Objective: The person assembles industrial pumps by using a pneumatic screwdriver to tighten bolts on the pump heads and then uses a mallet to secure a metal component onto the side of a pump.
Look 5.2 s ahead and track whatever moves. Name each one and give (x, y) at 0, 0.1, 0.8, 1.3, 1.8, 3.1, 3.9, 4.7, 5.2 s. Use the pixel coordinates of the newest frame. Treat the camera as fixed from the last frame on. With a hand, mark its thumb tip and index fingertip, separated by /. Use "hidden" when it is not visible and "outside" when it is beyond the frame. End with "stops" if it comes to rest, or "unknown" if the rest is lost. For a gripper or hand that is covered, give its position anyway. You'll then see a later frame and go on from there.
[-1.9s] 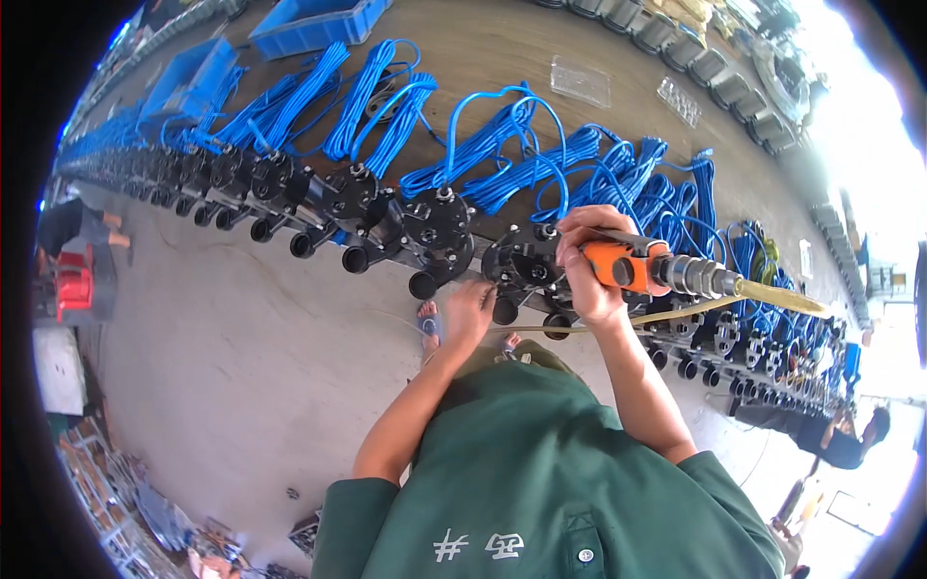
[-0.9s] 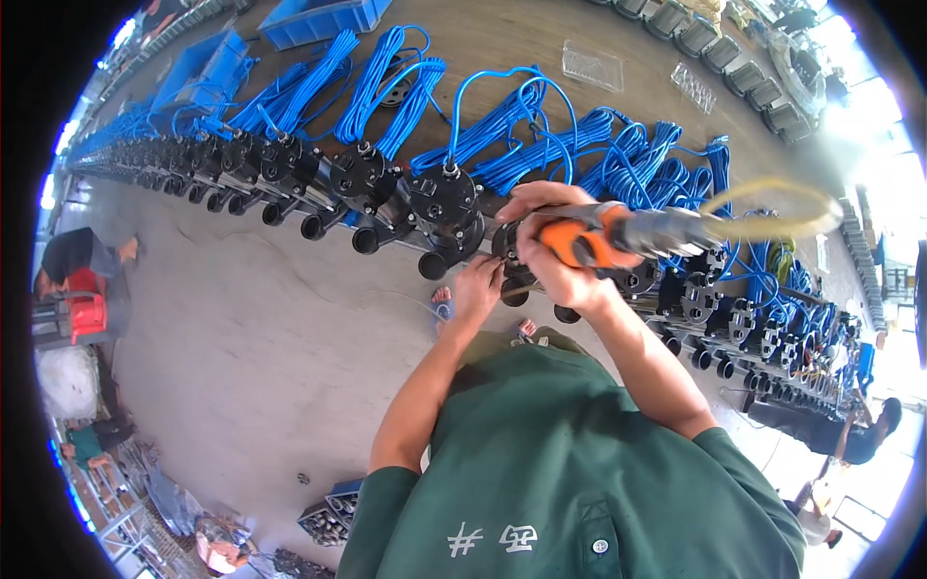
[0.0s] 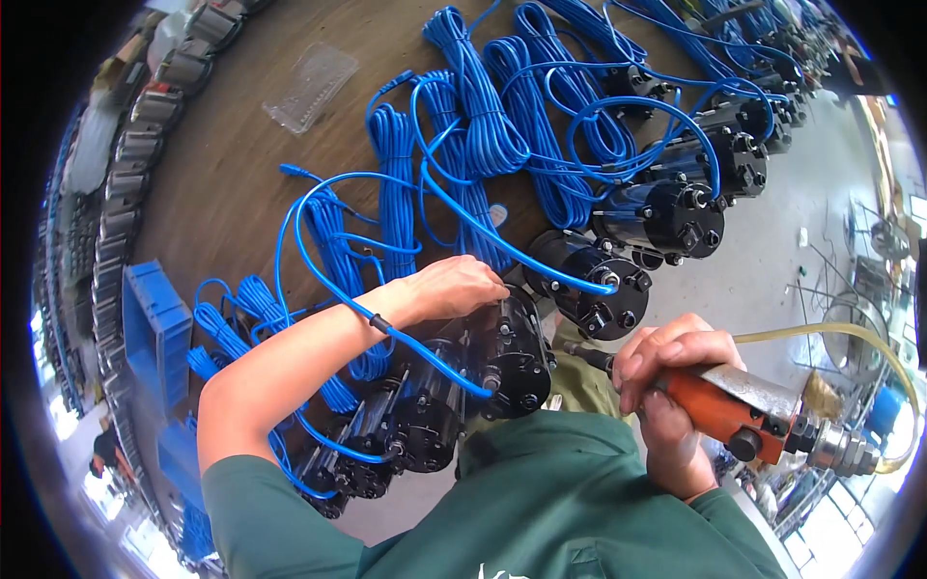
orange pneumatic screwdriver: (727, 410) (716, 423) (581, 392) (573, 388) (596, 444) (492, 451) (440, 434) (557, 499) (536, 444)
left hand: (489, 302)/(500, 298) (488, 301)/(496, 298) (496, 311)/(494, 299) (499, 301)/(507, 307) (472, 334)/(472, 324) (440, 322)/(434, 315) (499, 340)/(481, 345) (495, 294)/(494, 288) (495, 305)/(498, 298)
right hand: (644, 391)/(666, 350) (628, 401)/(652, 362) (506, 370)/(507, 320) (512, 363)/(508, 336) (515, 407)/(530, 332) (437, 430)/(422, 424) (440, 442)/(418, 453) (519, 482)/(481, 465) (504, 431)/(472, 431)

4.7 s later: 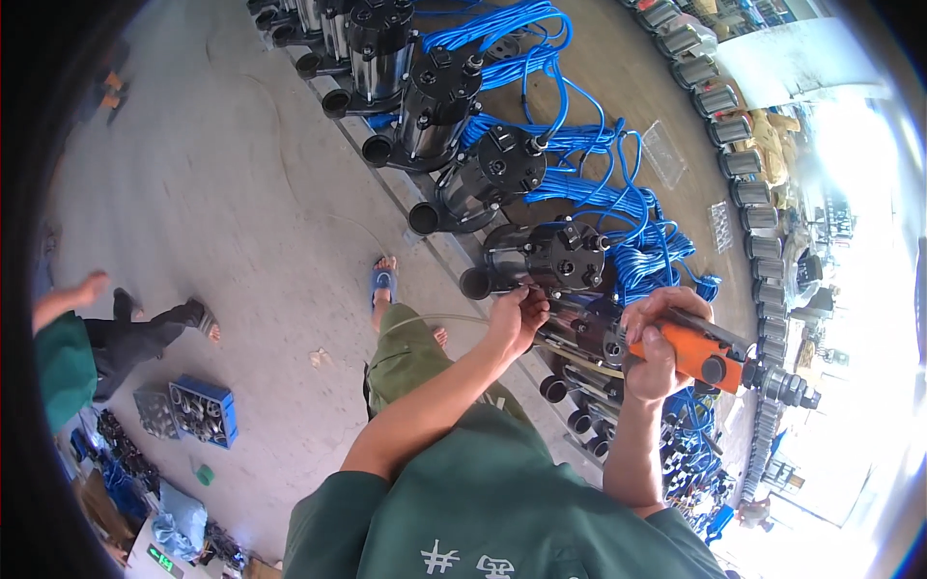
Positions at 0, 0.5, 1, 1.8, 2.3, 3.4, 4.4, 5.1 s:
orange pneumatic screwdriver: (698, 352) (676, 329) (669, 325) (661, 351) (730, 461) (703, 402) (699, 347) (731, 444)
small metal wrench: (530, 294) (525, 294) hidden hidden hidden hidden hidden (560, 352)
left hand: (524, 287)/(533, 286) (517, 288)/(528, 290) (519, 322)/(516, 311) (525, 309)/(524, 306) (594, 269)/(596, 267) (569, 319)/(570, 328) (579, 282)/(576, 279) (551, 343)/(563, 346)
right hand: (652, 328)/(674, 292) (626, 308)/(646, 281) (620, 301)/(642, 264) (634, 334)/(644, 314) (721, 428)/(729, 418) (683, 359)/(694, 359) (671, 310)/(685, 294) (701, 426)/(724, 397)

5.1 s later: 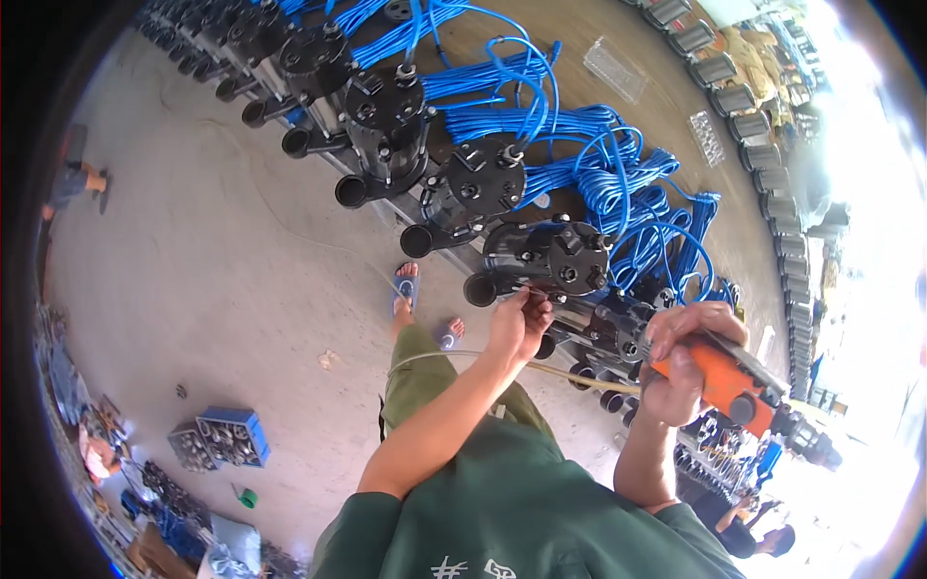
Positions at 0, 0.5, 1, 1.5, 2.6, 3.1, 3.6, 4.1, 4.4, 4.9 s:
orange pneumatic screwdriver: (727, 384) (702, 360) (704, 362) (665, 321) (684, 283) (680, 256) (638, 311) (673, 211) (672, 211) (770, 440)
left hand: (521, 285)/(535, 287) (525, 289)/(538, 289) (527, 289)/(539, 292) (526, 295)/(508, 285) (519, 280)/(494, 238) (517, 284)/(500, 226) (524, 289)/(502, 224) (543, 303)/(539, 223) (541, 298)/(545, 224) (538, 321)/(534, 306)
right hand: (678, 360)/(706, 314) (650, 340)/(671, 295) (658, 344)/(678, 299) (610, 302)/(620, 269) (646, 258)/(662, 241) (639, 242)/(649, 224) (591, 292)/(598, 276) (622, 193)/(628, 173) (621, 190)/(635, 158) (742, 407)/(765, 378)

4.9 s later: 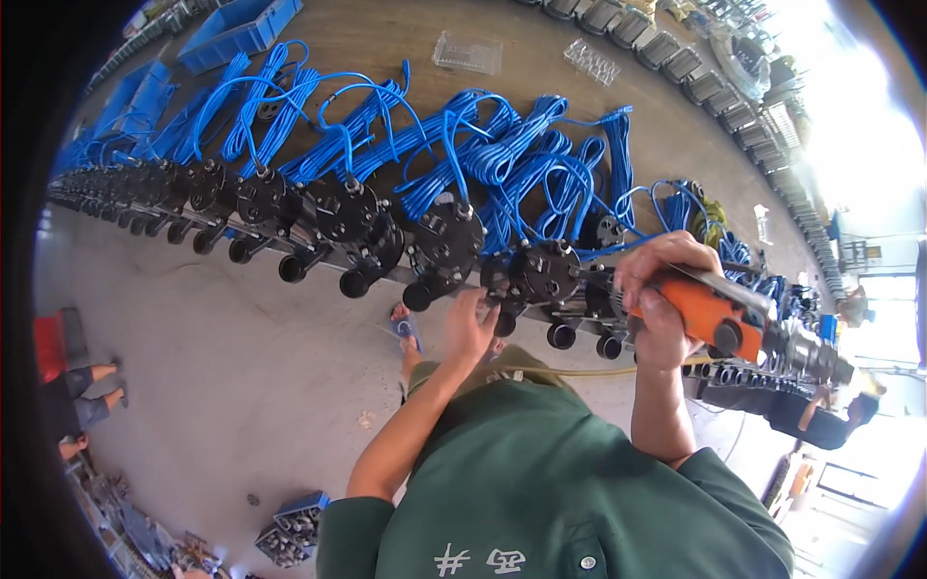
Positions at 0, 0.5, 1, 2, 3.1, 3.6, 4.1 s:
orange pneumatic screwdriver: (710, 314) (577, 249) (657, 275) (708, 314) (684, 233) (615, 231) (608, 228)
small metal wrench: hidden (509, 306) (511, 316) hidden hidden hidden (515, 239)
left hand: (491, 305)/(480, 294) (487, 294)/(484, 290) (482, 295)/(480, 289) (528, 262)/(529, 263) (493, 269)/(496, 271) (506, 263)/(502, 260) (504, 229)/(505, 232)
right hand: (646, 293)/(660, 247) (532, 268)/(526, 248) (595, 272)/(592, 248) (659, 284)/(678, 266) (617, 232)/(639, 205) (553, 214)/(566, 202) (548, 220)/(555, 199)

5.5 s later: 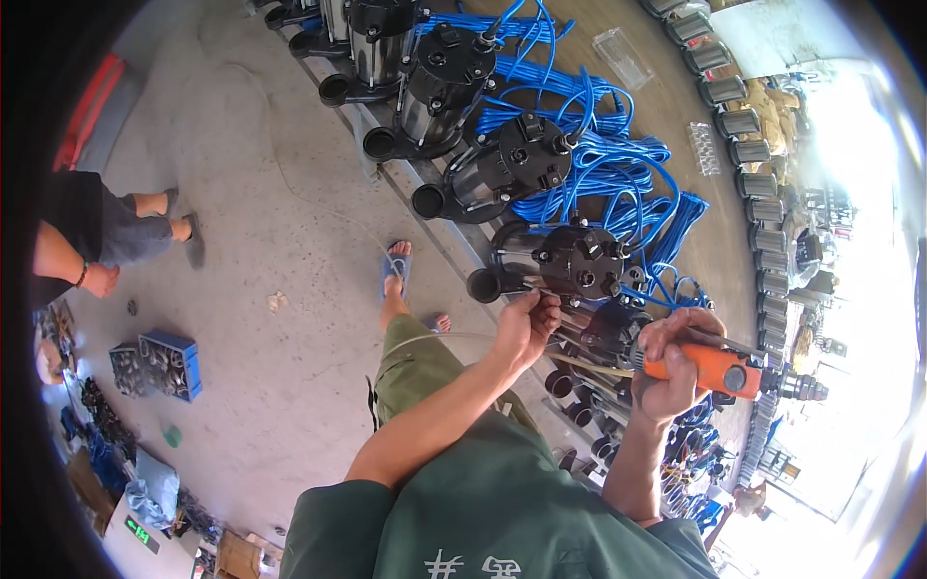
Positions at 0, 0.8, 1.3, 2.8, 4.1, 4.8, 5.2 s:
orange pneumatic screwdriver: (716, 369) (707, 359) (690, 337) (660, 326) (667, 185) (766, 440) (682, 364)
small metal wrench: (539, 291) (529, 295) hidden hidden hidden (532, 311) hidden
left hand: (534, 293)/(546, 296) (530, 291)/(541, 296) (523, 294)/(513, 290) (532, 290)/(516, 221) (509, 307)/(501, 305) (528, 313)/(529, 306) (531, 315)/(532, 309)
right hand: (674, 351)/(693, 313) (664, 339)/(685, 300) (637, 320)/(653, 283) (616, 304)/(631, 288) (628, 178)/(642, 161) (739, 415)/(760, 387) (643, 351)/(657, 333)

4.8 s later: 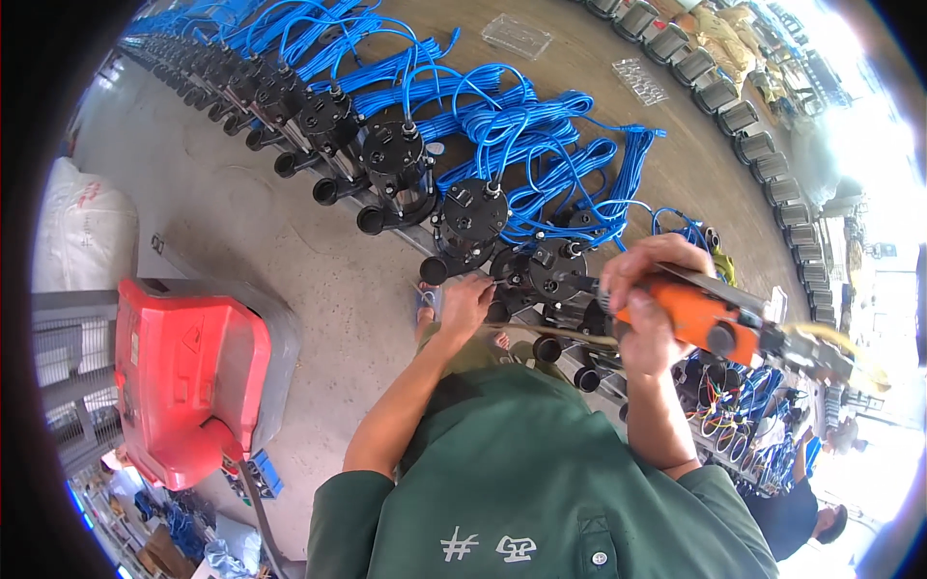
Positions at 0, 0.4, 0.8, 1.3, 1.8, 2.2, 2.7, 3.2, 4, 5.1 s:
orange pneumatic screwdriver: (702, 317) (588, 270) (683, 291) (695, 344) (680, 335) (670, 282) (665, 266) (656, 279) (642, 242) (611, 237)
left hand: (491, 288)/(491, 281) (495, 289)/(495, 284) (490, 278)/(488, 270) (535, 240)/(538, 251) (544, 264)/(547, 278) (542, 263)/(543, 266) (549, 269)/(549, 270) (550, 272)/(549, 272) (510, 249)/(509, 244) (512, 250)/(515, 248)
right hand: (632, 292)/(650, 247) (537, 270)/(537, 246) (618, 265)/(627, 230) (656, 301)/(674, 284) (642, 301)/(666, 294) (632, 255)/(659, 252) (624, 243)/(652, 241) (623, 253)/(648, 245) (594, 208)/(620, 204) (569, 211)/(586, 193)

